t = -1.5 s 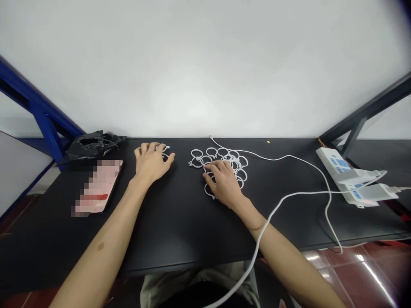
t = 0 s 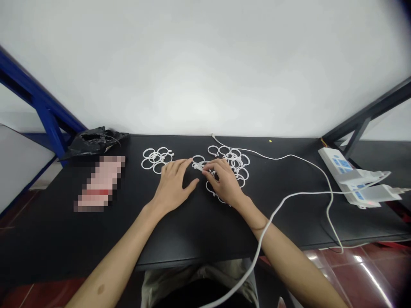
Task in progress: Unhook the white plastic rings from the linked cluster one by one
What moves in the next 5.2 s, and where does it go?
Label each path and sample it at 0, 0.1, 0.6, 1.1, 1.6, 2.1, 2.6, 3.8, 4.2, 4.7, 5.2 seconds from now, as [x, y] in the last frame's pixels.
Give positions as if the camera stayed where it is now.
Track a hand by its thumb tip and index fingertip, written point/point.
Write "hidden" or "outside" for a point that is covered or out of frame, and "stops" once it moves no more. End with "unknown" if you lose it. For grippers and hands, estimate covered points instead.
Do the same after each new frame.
white plastic ring: [200, 167] [199, 169] [197, 175] [197, 178] [198, 180] [160, 163] [165, 160] stops
white plastic ring: [203, 165] [203, 165] [203, 165] [203, 165] [203, 165] [203, 165] [205, 165] [190, 179] [193, 182] stops
left hand: [196, 177]/[192, 160] [198, 180]/[196, 162] [196, 183]/[201, 160] [199, 185]/[199, 158] [201, 186]/[202, 173] [168, 168]/[168, 156] [171, 167]/[166, 152] [195, 183]/[197, 170] [201, 194]/[194, 175] [199, 187]/[198, 172] [202, 191]/[198, 177]
right hand: [204, 171]/[203, 171] [204, 173]/[202, 172] [198, 181]/[199, 170] [201, 178]/[199, 181] [201, 178]/[198, 179] [204, 175]/[203, 166] [207, 172]/[206, 169] [200, 182]/[194, 177] [196, 184]/[195, 180] [199, 180]/[197, 177] [199, 179]/[197, 177]

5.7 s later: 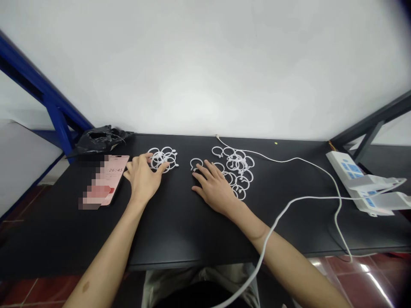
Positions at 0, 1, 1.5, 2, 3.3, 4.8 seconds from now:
white plastic ring: [196, 164] [205, 172] [200, 180] [193, 176] hidden hidden
white plastic ring: [218, 168] [218, 168] [218, 168] [218, 168] [200, 168] [176, 165]
left hand: [166, 161]/[153, 156] [202, 188]/[200, 166] [202, 187]/[199, 174] [197, 180]/[192, 170] [187, 174]/[186, 157] [181, 166]/[179, 156]
right hand: [193, 187]/[192, 174] [203, 181]/[199, 172] [201, 183]/[198, 180] [203, 178]/[202, 170] [207, 175]/[204, 170] [215, 169]/[221, 163]

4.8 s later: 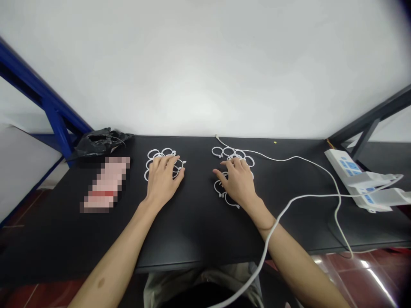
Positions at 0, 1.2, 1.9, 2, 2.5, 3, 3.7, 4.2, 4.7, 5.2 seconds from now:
white plastic ring: hidden [202, 174] [203, 184] [202, 183] [162, 156] hidden hidden hidden hidden hidden
white plastic ring: [218, 151] [218, 151] [218, 151] [218, 151] [218, 151] [220, 161] [199, 180] [201, 184] [204, 184] [183, 160]
left hand: [182, 167]/[180, 157] [200, 182]/[199, 183] [208, 192]/[207, 175] [207, 190]/[206, 175] [177, 153]/[173, 145] [177, 155]/[178, 146] [200, 185]/[201, 169] [203, 190]/[199, 175] [205, 188]/[205, 176] [185, 163]/[184, 150]
right hand: [216, 170]/[221, 164] [214, 172]/[211, 164] [206, 181]/[207, 185] [205, 182]/[204, 180] [216, 167]/[216, 159] [220, 168]/[217, 163] [206, 181]/[200, 177] [205, 183]/[201, 181] [206, 181]/[205, 181] [222, 166]/[227, 156]

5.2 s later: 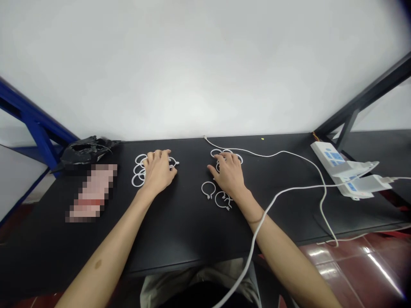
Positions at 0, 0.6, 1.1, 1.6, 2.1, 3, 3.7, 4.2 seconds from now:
white plastic ring: hidden [208, 162] [199, 165] [197, 171] [194, 177] [187, 178] [190, 182] [162, 180]
left hand: [173, 165]/[172, 152] [181, 175]/[182, 164] [188, 179]/[187, 165] [191, 182]/[192, 174] [190, 181]/[192, 172] [182, 174]/[182, 172] [196, 187]/[198, 176] [170, 184]/[165, 172]
right hand: [210, 165]/[214, 155] [213, 167]/[211, 162] [199, 172]/[194, 164] [199, 172]/[194, 164] [199, 173]/[191, 165] [194, 177]/[192, 173] [196, 177]/[198, 182] [204, 167]/[204, 163]

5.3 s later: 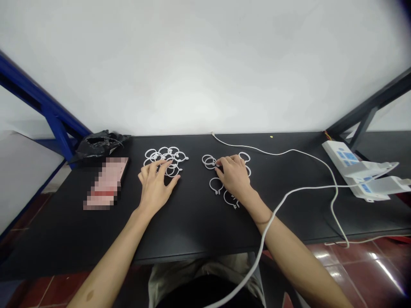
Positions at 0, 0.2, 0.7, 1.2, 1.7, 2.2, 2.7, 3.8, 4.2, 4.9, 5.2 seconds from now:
white plastic ring: [207, 159] [206, 162] [192, 173] [189, 177] [192, 175] [190, 180] [176, 173] [160, 175] [161, 177] [154, 177] [152, 176]
white plastic ring: [210, 163] [207, 167] [199, 177] [208, 168] [206, 167] [206, 167] [206, 167] [200, 167] [199, 168] [198, 168] [191, 176]
left hand: [176, 174]/[171, 162] [180, 176]/[178, 166] [189, 178]/[194, 173] [184, 178]/[188, 172] [189, 181]/[192, 181] [196, 187]/[192, 173] [181, 178]/[177, 166] [165, 178]/[162, 162] [166, 179]/[162, 162] [162, 173]/[159, 163] [188, 184]/[184, 166]
right hand: [217, 167]/[217, 165] [214, 167]/[213, 166] [207, 173]/[202, 175] [216, 166]/[213, 164] [201, 174]/[199, 172] [200, 178]/[195, 178] [204, 171]/[202, 162] [209, 169]/[208, 165] [207, 170]/[206, 167] [206, 171]/[206, 167] [200, 177]/[198, 173]

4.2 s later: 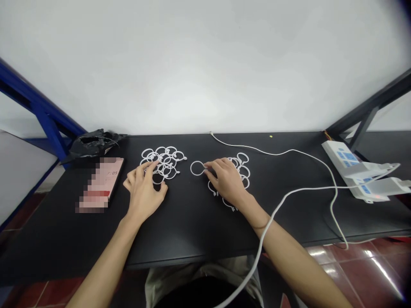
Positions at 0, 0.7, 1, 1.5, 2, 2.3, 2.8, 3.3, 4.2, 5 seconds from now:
white plastic ring: [157, 178] [150, 178] stops
white plastic ring: [197, 169] [196, 168] [189, 176] [188, 186] [189, 188] [188, 188] [156, 172] [156, 174] hidden hidden
white plastic ring: hidden hidden hidden hidden hidden hidden hidden [224, 174] [195, 184] [192, 190]
left hand: [163, 180]/[159, 162] [159, 174]/[156, 163] [185, 185]/[182, 167] [190, 191]/[190, 175] [191, 193]/[194, 178] [191, 193]/[194, 178] [165, 171]/[156, 162] [166, 171]/[157, 161] [192, 190]/[193, 190] [197, 194]/[197, 180]
right hand: [206, 170]/[205, 167] [205, 171]/[204, 168] [198, 178]/[196, 173] [191, 189]/[189, 189] [193, 185]/[197, 191] [191, 188]/[194, 190] [207, 168]/[208, 166] [214, 174]/[217, 172] [197, 185]/[196, 178] [198, 184]/[195, 187]

